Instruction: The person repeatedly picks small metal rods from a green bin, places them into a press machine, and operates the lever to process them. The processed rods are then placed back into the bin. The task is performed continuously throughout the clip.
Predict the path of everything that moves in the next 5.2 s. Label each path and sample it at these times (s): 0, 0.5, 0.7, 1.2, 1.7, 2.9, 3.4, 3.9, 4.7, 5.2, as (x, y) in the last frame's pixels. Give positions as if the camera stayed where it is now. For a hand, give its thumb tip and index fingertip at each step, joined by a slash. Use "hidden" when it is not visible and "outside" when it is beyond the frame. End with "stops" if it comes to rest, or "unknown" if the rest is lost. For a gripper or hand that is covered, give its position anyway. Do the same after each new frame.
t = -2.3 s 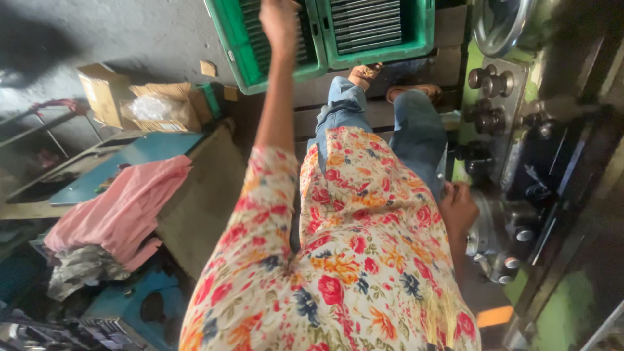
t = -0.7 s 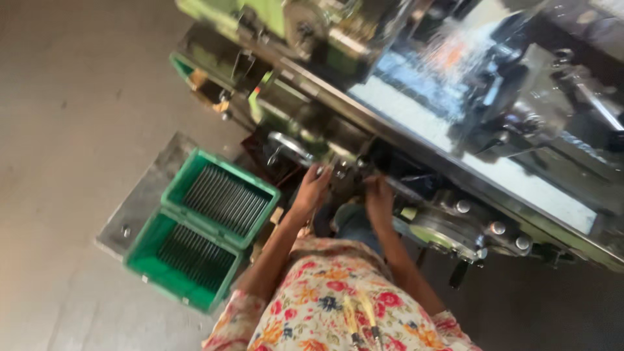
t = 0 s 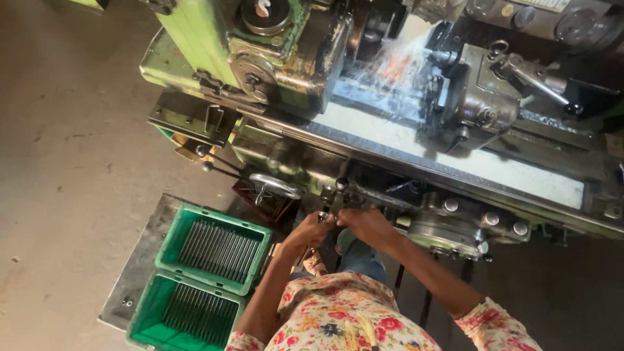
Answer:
steel lever with black ball knob: (541, 86) (541, 86) (541, 86) (541, 86) (541, 86) (533, 94) (533, 95) (522, 100) (531, 92) (534, 91)
small steel rod: hidden hidden hidden hidden hidden (408, 52) (408, 59) (405, 79) (402, 70) (408, 68)
small steel rod: (320, 224) (325, 202) (332, 187) (367, 153) (399, 126) (407, 90) (418, 78) (403, 92) (402, 76) (405, 73)
small metal clamp collar: (325, 215) (326, 194) (332, 178) (369, 145) (403, 118) hidden hidden hidden (369, 76) (372, 74)
small dark wrench key: hidden (345, 197) (362, 180) (400, 155) (433, 133) hidden hidden hidden hidden hidden
left hand: (334, 215)/(331, 222) (338, 195)/(337, 204) (346, 179)/(345, 189) (383, 145)/(373, 162) (414, 119)/(406, 140) (412, 54)/(410, 58) (411, 41)/(404, 44) (404, 45)/(403, 47) (390, 45)/(388, 46) (392, 42)/(391, 45)
right hand: (345, 221)/(339, 216) (352, 199)/(357, 194) (362, 177)/(374, 179) (396, 151)/(413, 167) (437, 130)/(446, 144) (548, 121)/(562, 121) (548, 125)/(561, 125) (526, 139)/(538, 141) (547, 120)/(558, 120) (554, 120)/(560, 118)

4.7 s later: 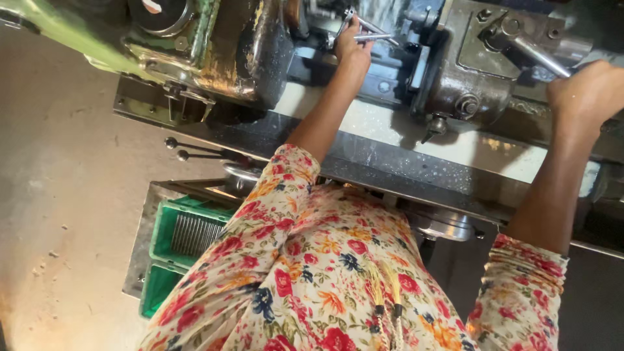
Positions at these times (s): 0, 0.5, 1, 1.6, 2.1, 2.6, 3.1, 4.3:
steel lever with black ball knob: (538, 57) (542, 55) (544, 57) (544, 56) (531, 69) (551, 72) stops
small steel rod: (373, 28) (380, 25) (371, 12) (370, 19) (367, 37) (363, 55) (218, 100) (246, 194)
small steel rod: (373, 37) (377, 33) (369, 20) (376, 12) hidden hidden hidden hidden
small metal clamp collar: (350, 14) (354, 10) (346, 3) hidden hidden (327, 32) hidden (272, 215)
right hand: (564, 84)/(579, 83) (574, 84)/(583, 81) (577, 88)/(583, 78) (576, 90)/(585, 83) (551, 109)/(568, 110) (576, 144)/outside (433, 178)/(440, 171) (294, 199)/(301, 219)

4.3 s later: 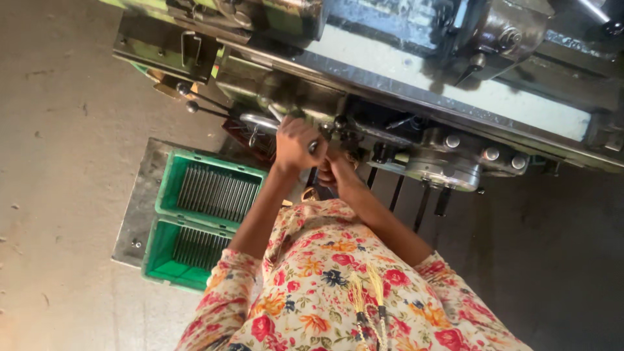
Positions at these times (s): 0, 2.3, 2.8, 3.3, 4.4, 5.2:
small steel rod: hidden hidden hidden hidden (342, 156) (354, 192)
small metal clamp collar: (314, 147) (414, 200) (415, 184) (410, 183) (352, 155) (363, 195)
right hand: (324, 142)/(331, 162) (414, 197)/(423, 198) (414, 180)/(416, 179) (407, 181)/(411, 179) (361, 159)/(365, 154) (373, 176)/(368, 192)

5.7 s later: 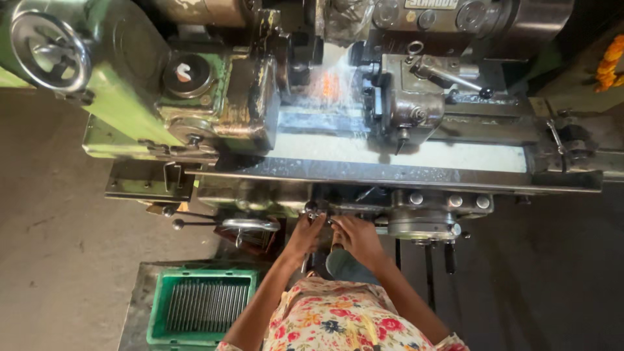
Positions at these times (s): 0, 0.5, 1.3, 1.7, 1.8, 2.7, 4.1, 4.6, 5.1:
steel lever with black ball knob: (453, 80) (453, 80) (453, 80) (453, 80) (453, 80) (448, 81) (444, 92) (449, 84) (445, 83)
small steel rod: hidden hidden (339, 69) (339, 69) (339, 69) (339, 69) hidden (336, 87) (332, 86)
small steel rod: (308, 244) (325, 213) (336, 187) (341, 170) (340, 164) (331, 128) hidden (342, 91) (336, 89)
small metal clamp collar: hidden hidden hidden hidden hidden (303, 70) hidden (319, 80) (316, 80)
small metal clamp collar: (312, 210) (330, 206) (340, 179) (343, 161) (343, 156) (326, 101) hidden (313, 92) (309, 91)
small dark wrench key: (330, 221) (338, 211) (353, 192) (364, 172) (363, 169) hidden hidden hidden hidden
left hand: (322, 217)/(319, 225) (343, 205)/(342, 217) (354, 187)/(348, 200) (354, 168)/(353, 183) (351, 163)/(353, 178) (335, 105)/(335, 106) unknown
right hand: (334, 231)/(334, 219) (354, 216)/(349, 208) (369, 194)/(364, 189) (373, 164)/(384, 165) (373, 165)/(381, 164) (468, 92)/(491, 94) (468, 110)/(472, 109) (476, 97)/(473, 89) (468, 95)/(473, 92)

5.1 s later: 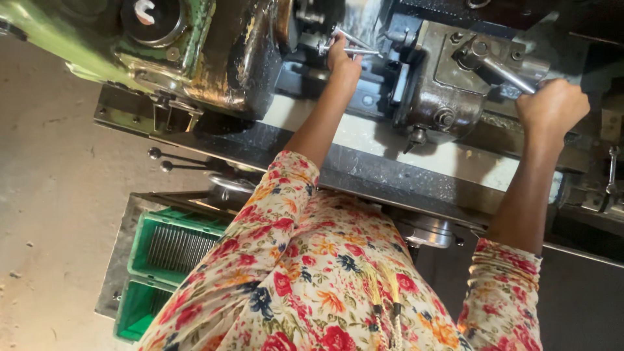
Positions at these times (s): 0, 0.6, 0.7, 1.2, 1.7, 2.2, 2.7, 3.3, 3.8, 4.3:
steel lever with black ball knob: (507, 74) (509, 81) (509, 81) (495, 92) (506, 85) (518, 88) stops
small steel rod: (357, 42) (349, 35) (350, 34) (355, 41) (354, 41) (339, 61) (169, 182) (257, 202) (244, 222) (258, 228)
small steel rod: (359, 52) (353, 45) (353, 44) (358, 32) (363, 34) (359, 29) (359, 29) (359, 29) hidden hidden
small metal clamp collar: (337, 31) (326, 26) (326, 27) (321, 36) (316, 44) (310, 52) (170, 175) (258, 200) (260, 234) (257, 227)
small metal clamp collar: (323, 47) (314, 44) (314, 44) hidden hidden hidden (320, 23) (320, 23) hidden hidden
left hand: (339, 17)/(336, 17) (331, 16)/(331, 15) (331, 17)/(332, 16) (333, 21)/(338, 21) (333, 15)/(335, 13) (319, 22)/(324, 19) (193, 169)/(179, 163) (273, 187)/(273, 198) (277, 219)/(269, 219) (272, 211)/(271, 213)
right hand: (532, 94)/(541, 91) (537, 105)/(542, 96) (538, 106)/(543, 97) (517, 120)/(524, 117) (536, 114)/(544, 106) (494, 245)/(489, 245) (390, 195)/(394, 199) (289, 187)/(282, 186) (301, 208)/(304, 218) (287, 214)/(290, 220)

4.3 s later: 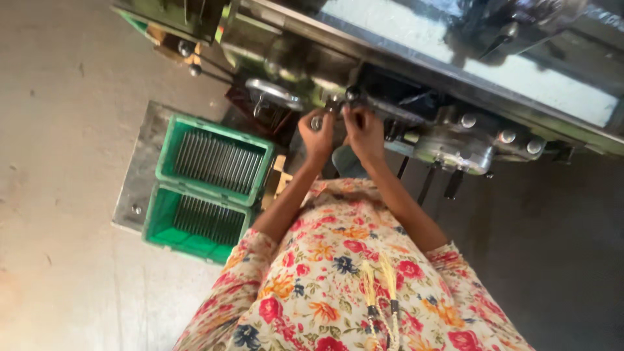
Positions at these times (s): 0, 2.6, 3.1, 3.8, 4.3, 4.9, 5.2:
small steel rod: hidden hidden (328, 121) (324, 156) (295, 143) (282, 160) (294, 153)
small metal clamp collar: (316, 123) (401, 163) (347, 136) (335, 149) (300, 128) (302, 134) (307, 130)
right hand: (346, 112)/(347, 121) (389, 161)/(394, 160) (348, 126)/(351, 124) (341, 144)/(341, 157) (331, 134)/(332, 132) (321, 146)/(322, 142) (325, 141)/(328, 137)

